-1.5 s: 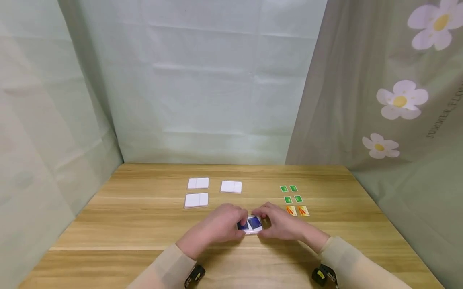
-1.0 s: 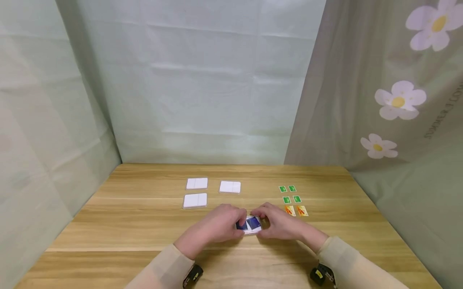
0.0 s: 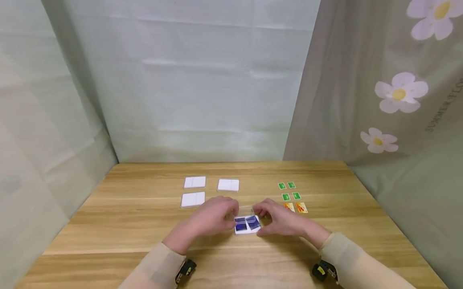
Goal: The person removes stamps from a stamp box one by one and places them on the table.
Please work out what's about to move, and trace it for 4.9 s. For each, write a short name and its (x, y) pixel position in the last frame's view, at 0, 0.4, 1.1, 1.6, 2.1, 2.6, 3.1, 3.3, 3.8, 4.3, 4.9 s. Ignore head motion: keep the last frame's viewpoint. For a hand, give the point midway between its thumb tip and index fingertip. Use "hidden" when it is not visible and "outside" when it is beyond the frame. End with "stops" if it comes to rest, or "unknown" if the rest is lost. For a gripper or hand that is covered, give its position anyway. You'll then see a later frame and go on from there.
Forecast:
clear plastic lid: (243, 215) (236, 211) (234, 205) stops
left hand: (228, 221) (223, 215) (222, 211) (221, 211) (224, 210) (231, 221) (230, 225) stops

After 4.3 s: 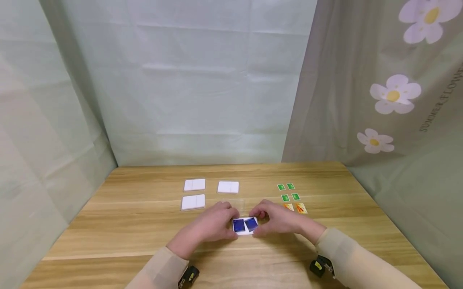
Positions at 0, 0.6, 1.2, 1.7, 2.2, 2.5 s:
dark blue stamp: (251, 224) (250, 223) (253, 220) (260, 197) (260, 189) (260, 188)
right hand: (244, 226) (245, 224) (249, 216) (256, 194) (255, 187) (255, 186)

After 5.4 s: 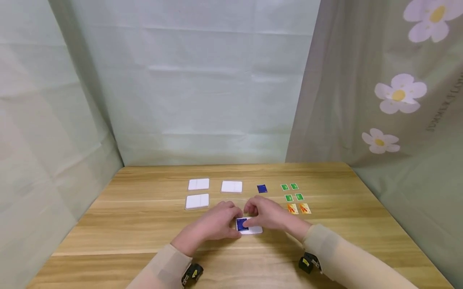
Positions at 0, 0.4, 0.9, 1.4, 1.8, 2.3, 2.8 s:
dark blue stamp: (242, 225) (243, 225) (242, 223) (244, 222) (246, 220) (258, 206) (273, 190)
right hand: (237, 221) (236, 223) (236, 223) (239, 222) (242, 217) (254, 204) (267, 188)

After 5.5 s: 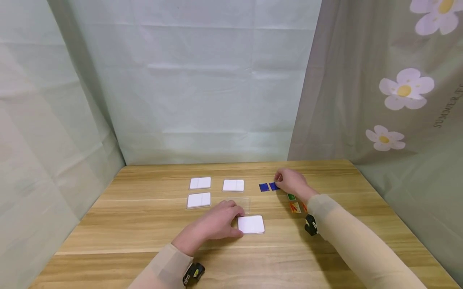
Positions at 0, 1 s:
right hand: (269, 182) (255, 205)

